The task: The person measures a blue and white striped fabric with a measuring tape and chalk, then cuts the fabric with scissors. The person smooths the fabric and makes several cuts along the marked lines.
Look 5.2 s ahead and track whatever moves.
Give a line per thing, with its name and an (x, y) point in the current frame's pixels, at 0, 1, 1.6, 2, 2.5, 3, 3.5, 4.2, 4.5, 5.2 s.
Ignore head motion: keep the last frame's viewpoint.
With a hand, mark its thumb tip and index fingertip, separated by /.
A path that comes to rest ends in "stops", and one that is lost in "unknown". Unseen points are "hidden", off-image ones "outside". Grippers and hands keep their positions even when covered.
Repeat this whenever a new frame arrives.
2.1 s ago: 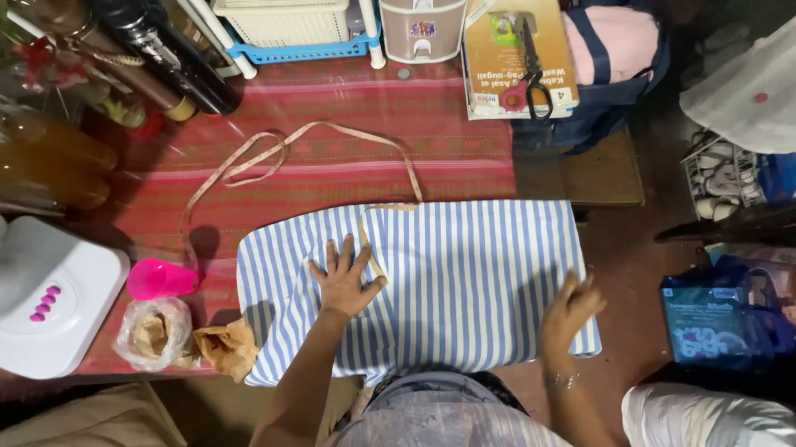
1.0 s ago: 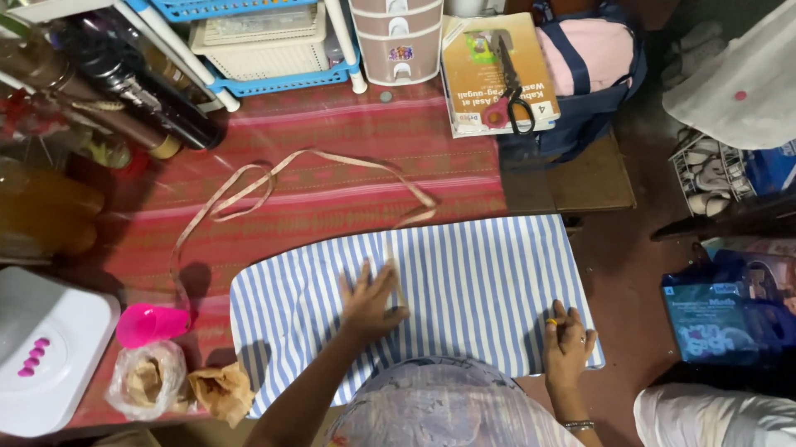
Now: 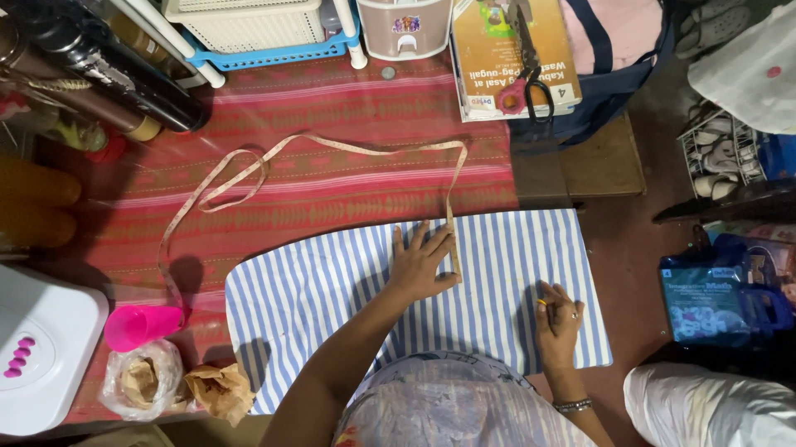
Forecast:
blue and white striped fabric: (419, 303) (419, 303) (419, 303) (419, 303) (419, 303) (419, 303) (430, 303) (441, 302) (442, 311) (449, 309)
measuring tape: (302, 134) (302, 136) (299, 138) (302, 138) (303, 141) (305, 140) (312, 144) (311, 139) (315, 140) (317, 148)
yellow chalk: (542, 303) (477, 285) hidden hidden hidden (538, 255) (533, 250) (563, 244) (568, 334) (553, 268)
left hand: (460, 278)/(453, 237) (457, 278)/(455, 241) (447, 289)/(452, 244) (446, 287)/(454, 242) (447, 287)/(452, 240) (455, 286)/(450, 247) (411, 301)/(398, 268) (437, 293)/(426, 259) (438, 308)/(422, 269) (444, 314)/(430, 273)
right hand: (539, 304)/(544, 305) (480, 289)/(474, 287) (451, 291)/(452, 297) (484, 282)/(484, 292) (449, 289)/(451, 294) (543, 257)/(543, 253) (530, 247)/(533, 248) (563, 243)/(567, 237) (564, 335)/(579, 316) (551, 272)/(545, 259)

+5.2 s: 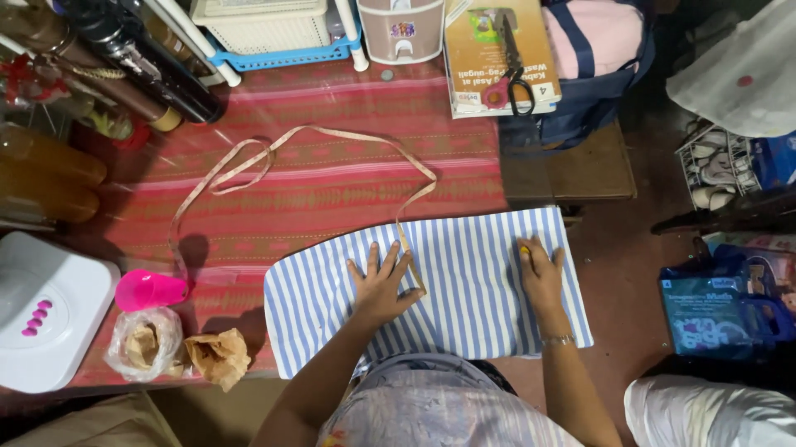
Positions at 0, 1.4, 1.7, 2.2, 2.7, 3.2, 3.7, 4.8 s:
yellow chalk: (525, 250) (531, 232) (529, 233) (540, 234) (490, 270) (471, 271) (449, 278) (452, 278)
left hand: (421, 291)/(409, 252) (448, 264)/(444, 232) (445, 260)/(444, 234) (444, 262)/(443, 234) (444, 262)/(442, 235) (442, 264)/(440, 236) (434, 278)/(439, 238) (431, 278)/(437, 237)
right hand: (523, 253)/(518, 241) (527, 235)/(526, 223) (524, 235)/(523, 223) (541, 237)/(543, 228) (493, 277)/(488, 270) (471, 273)/(470, 271) (452, 279)/(447, 279) (461, 277)/(455, 281)

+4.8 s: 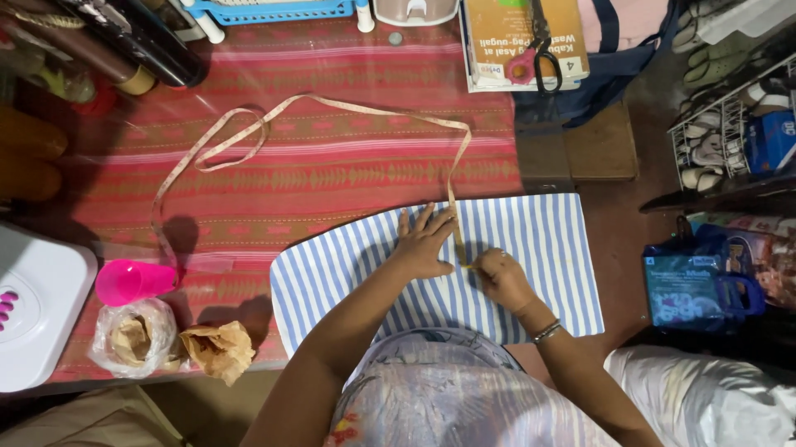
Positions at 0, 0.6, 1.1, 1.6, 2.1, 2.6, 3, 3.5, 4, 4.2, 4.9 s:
measuring tape: (305, 96) (301, 97) (313, 93) (296, 107) (292, 109) (292, 109) (298, 106) (302, 91) stops
yellow chalk: (470, 266) (506, 240) (504, 232) (511, 235) (516, 237) (517, 242) (520, 238) (522, 234) (531, 237) (518, 244) (461, 265)
left hand: (449, 266)/(454, 223) (455, 251)/(452, 225) (430, 277)/(423, 246) (437, 270)/(432, 239) (393, 266)/(380, 238) (358, 263)/(349, 232) (405, 262)/(398, 229) (456, 254)/(454, 224) (454, 250)/(451, 222) (454, 249)/(450, 221) (446, 252)/(449, 220)
right hand: (480, 265)/(474, 270) (506, 241)/(505, 238) (503, 236)/(502, 236) (512, 237)/(511, 237) (512, 239)/(516, 228) (512, 242)/(518, 225) (516, 241)/(518, 241) (520, 237)/(523, 234) (532, 240)/(530, 233) (517, 248)/(519, 238) (466, 266)/(463, 267)

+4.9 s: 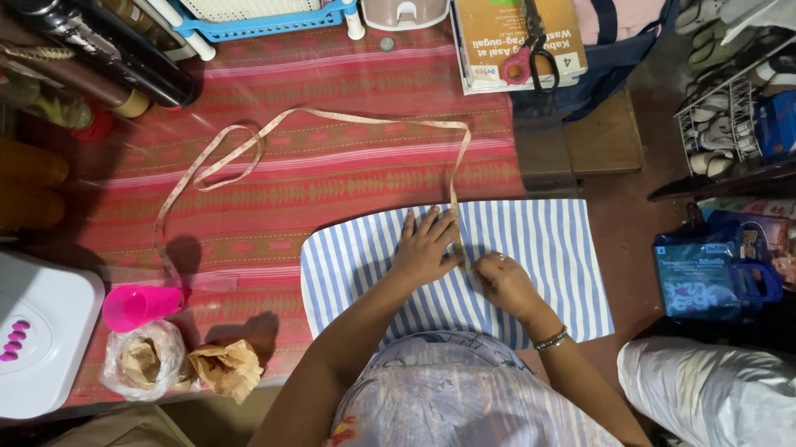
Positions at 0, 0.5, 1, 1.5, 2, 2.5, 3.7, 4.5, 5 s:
blue and white striped fabric: (455, 274) (455, 274) (455, 274) (455, 274) (455, 274) (455, 274) (474, 274) stops
yellow chalk: (473, 269) hidden hidden hidden hidden (513, 241) (548, 238) stops
left hand: (456, 256)/(458, 224) (447, 274)/(455, 226) (445, 272)/(454, 227) (444, 276)/(453, 228) (447, 277)/(455, 231) (433, 262)/(430, 235) (414, 273)/(402, 243) (463, 251)/(461, 221) (464, 245)/(462, 216)
right hand: (477, 270)/(474, 271) (462, 273)/(460, 276) (482, 270)/(480, 276) (466, 275)/(464, 284) (463, 280)/(465, 283) (505, 240)/(511, 239) (542, 238)/(548, 238) stops

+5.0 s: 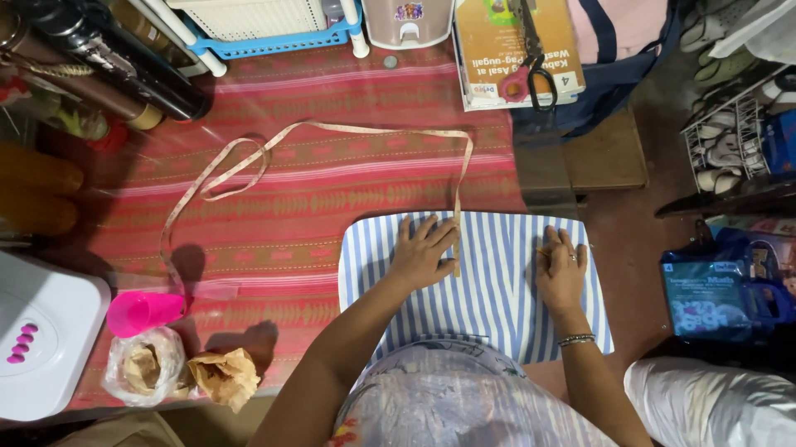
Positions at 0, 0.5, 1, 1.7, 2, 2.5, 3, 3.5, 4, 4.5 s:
measuring tape: (305, 122) (302, 122) (299, 124) (297, 123) (297, 126) (297, 128) (293, 132) stops
yellow chalk: (541, 251) (538, 250) (454, 274) (457, 275) (458, 276) (481, 264) (502, 253) (517, 262) (517, 261) (492, 261)
left hand: (458, 261)/(457, 232) (452, 262)/(454, 232) (443, 273)/(451, 233) (439, 280)/(450, 234) (439, 279)/(448, 234) (437, 279)/(448, 233) (443, 265)/(445, 240) (414, 280)/(411, 251) (403, 274)/(398, 243) (401, 274)/(396, 241)
right hand: (537, 255)/(546, 250) (536, 254)/(537, 251) (463, 275)/(455, 277) (455, 282)/(457, 285) (468, 273)/(467, 285) (467, 281)/(466, 286) (503, 257)/(502, 249) (518, 264)/(516, 258) (517, 263)/(516, 259) (494, 267)/(491, 261)

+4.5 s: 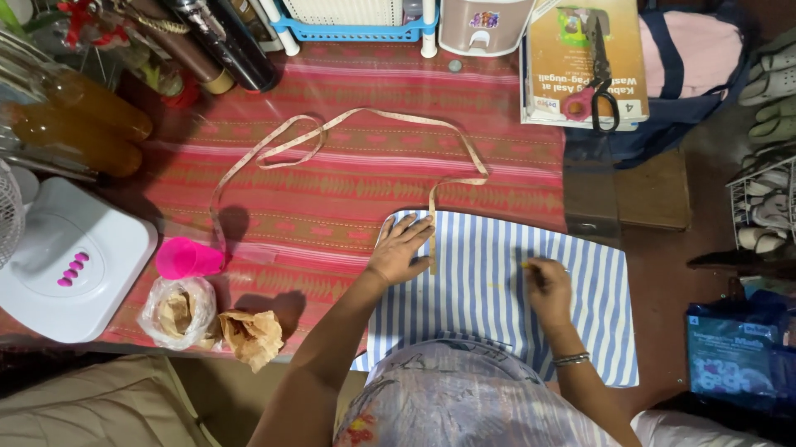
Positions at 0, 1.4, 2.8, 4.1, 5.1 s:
yellow chalk: (526, 263) hidden hidden (483, 259) (467, 259)
left hand: (432, 261)/(433, 228) (420, 279)/(433, 229) (415, 277)/(430, 225) (402, 257)/(403, 229) (397, 259)/(398, 228)
right hand: (527, 270)/(525, 263) (440, 275)/(436, 280) (431, 266)/(431, 272) (479, 261)/(480, 254) (466, 260)/(466, 257)

